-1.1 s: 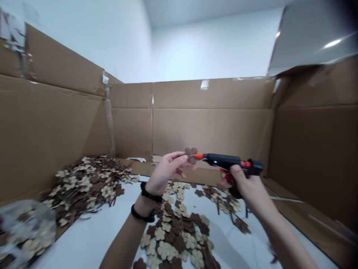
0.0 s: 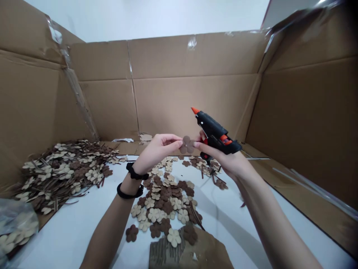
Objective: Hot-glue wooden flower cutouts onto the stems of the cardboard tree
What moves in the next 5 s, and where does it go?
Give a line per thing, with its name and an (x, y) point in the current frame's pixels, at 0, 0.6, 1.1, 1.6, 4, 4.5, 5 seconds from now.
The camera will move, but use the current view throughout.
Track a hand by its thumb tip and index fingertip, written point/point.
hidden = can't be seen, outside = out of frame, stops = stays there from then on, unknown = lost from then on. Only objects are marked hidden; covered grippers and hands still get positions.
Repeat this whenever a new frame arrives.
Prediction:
black and orange hot glue gun: (214, 134) (221, 132) (236, 125) (237, 126) (306, 247) (316, 253) (310, 249)
brown wooden flower cutout: (187, 145) (191, 142) (198, 134) (199, 130) hidden hidden hidden
left hand: (186, 143)/(189, 145) (172, 176)/(170, 175) (179, 152)/(177, 156) (189, 135)/(182, 135) unknown
right hand: (195, 143)/(199, 140) (200, 138)/(206, 137) (212, 132)/(216, 134) (211, 129)/(215, 132) (277, 227)/(270, 221) (281, 232)/(277, 226) (274, 234)/(271, 227)

